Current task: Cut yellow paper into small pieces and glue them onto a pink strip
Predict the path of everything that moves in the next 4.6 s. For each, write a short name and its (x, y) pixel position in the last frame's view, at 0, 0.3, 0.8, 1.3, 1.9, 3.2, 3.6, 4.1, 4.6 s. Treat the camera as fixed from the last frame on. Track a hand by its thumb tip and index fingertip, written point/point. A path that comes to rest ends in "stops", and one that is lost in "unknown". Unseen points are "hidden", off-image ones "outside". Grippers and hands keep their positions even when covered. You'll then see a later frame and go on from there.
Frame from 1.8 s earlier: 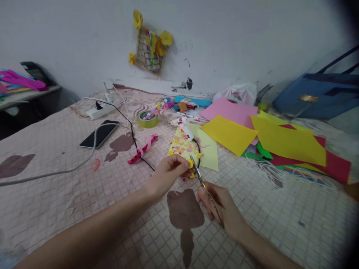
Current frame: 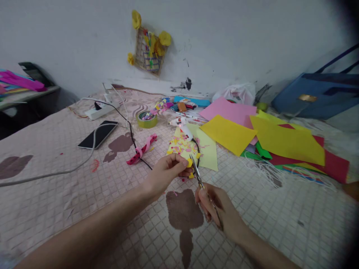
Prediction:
gold-handled scissors: (201, 185) (201, 184) (200, 185) (200, 185) (208, 178) (205, 181) (203, 185) stops
right hand: (197, 188)/(198, 205) (197, 188)/(201, 205) (195, 187)/(198, 204) (195, 187)/(198, 204) (203, 179)/(202, 195) (201, 183)/(201, 198) (197, 188)/(205, 204) (195, 190)/(206, 205) (195, 191)/(206, 205)

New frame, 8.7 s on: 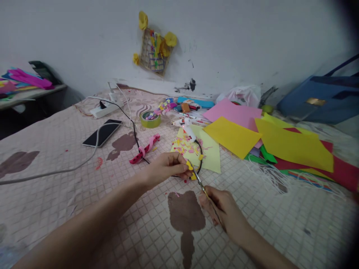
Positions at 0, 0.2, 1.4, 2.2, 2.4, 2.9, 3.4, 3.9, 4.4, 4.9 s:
small yellow paper piece: (189, 165) (189, 165) (187, 168) (187, 170) (187, 170) (186, 173) (186, 174) (188, 171) stops
left hand: (191, 168)/(188, 170) (191, 168)/(186, 169) (190, 169)/(184, 169) (190, 171)/(185, 171) (189, 172)/(184, 171) (187, 173)/(184, 173) (188, 174)/(185, 174) (190, 172)/(186, 172) stops
right hand: (197, 195)/(208, 211) (198, 195)/(207, 210) (202, 193)/(207, 213) (200, 195)/(210, 212) (200, 197)/(212, 213) (204, 193)/(209, 213) (208, 196)/(217, 214) (204, 194)/(214, 212) (205, 194)/(211, 212) (204, 194)/(209, 212)

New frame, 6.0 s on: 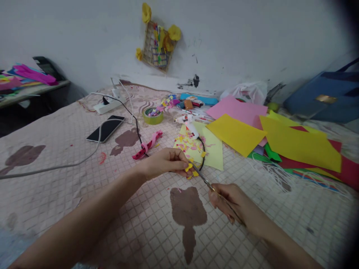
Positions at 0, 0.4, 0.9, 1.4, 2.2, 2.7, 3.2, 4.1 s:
gold-handled scissors: (210, 186) (210, 187) (216, 172) (214, 172) (210, 174) (215, 172) (204, 179) (204, 179)
small yellow paper piece: (189, 167) (188, 166) (195, 170) (199, 173) (198, 168) (197, 165) (193, 158) (193, 157)
left hand: (191, 166)/(187, 167) (192, 167)/(187, 166) (198, 167)/(194, 169) (202, 172)/(198, 174) (204, 181)/(199, 180) (199, 165)/(194, 168) (195, 159)/(191, 163) (195, 159)/(191, 162)
right hand: (206, 194)/(219, 209) (204, 197)/(223, 209) (204, 179)/(203, 188) (201, 181)/(201, 188) (202, 186)/(203, 188) (211, 173)/(205, 186) (198, 184)/(203, 198) (199, 181)/(201, 197)

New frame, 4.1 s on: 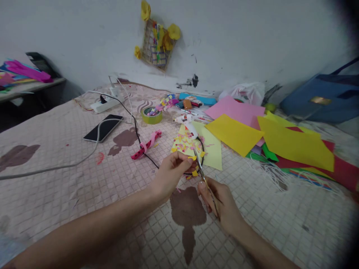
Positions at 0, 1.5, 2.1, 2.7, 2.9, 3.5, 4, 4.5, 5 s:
gold-handled scissors: (204, 179) (207, 181) (213, 172) (220, 167) (219, 166) (217, 167) (218, 166) (208, 162) (213, 162)
small yellow paper piece: (192, 158) (192, 159) (175, 149) (174, 150) hidden hidden hidden hidden hidden
small yellow paper scrap: hidden hidden (190, 163) (190, 163) (190, 163) (191, 162) (192, 163) (195, 169) (198, 170)
left hand: (194, 159)/(190, 162) (194, 160)/(189, 162) (172, 147)/(172, 149) (171, 146)/(173, 145) (180, 152)/(182, 154) (190, 163)/(194, 160) (192, 163)/(189, 159) (195, 168)/(193, 162) (199, 168)/(194, 172)
right hand: (198, 181)/(200, 197) (203, 184)/(206, 202) (211, 171)/(209, 188) (217, 167)/(213, 182) (216, 167)/(213, 182) (215, 168)/(211, 182) (213, 168)/(210, 180) (198, 171)/(200, 174) (203, 168)/(203, 176)

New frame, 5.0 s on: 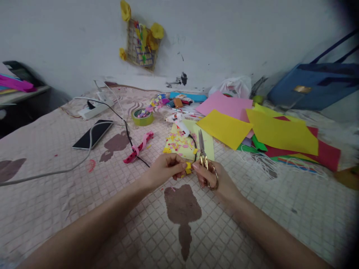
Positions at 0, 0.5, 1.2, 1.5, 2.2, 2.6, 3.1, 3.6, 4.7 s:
gold-handled scissors: (204, 158) (201, 162) (194, 173) (193, 174) (193, 173) (193, 173) (203, 160) (200, 166) (193, 173)
small yellow paper scrap: (188, 167) (188, 170) (181, 154) (180, 154) (180, 154) (179, 153) (189, 172) (185, 162) (182, 155)
left hand: (190, 165)/(186, 170) (190, 167)/(187, 171) (183, 155)/(179, 158) (182, 154)/(179, 157) (182, 154)/(179, 157) (180, 154)/(177, 157) (188, 171)/(191, 171) (187, 162)/(184, 165) (183, 156)/(181, 158)
right hand: (194, 165)/(195, 173) (192, 173)/(194, 177) (187, 178)/(196, 190) (188, 179)/(194, 193) (188, 178)/(193, 192) (189, 176)/(193, 191) (193, 172)/(194, 177) (197, 167)/(194, 181) (187, 178)/(191, 190)

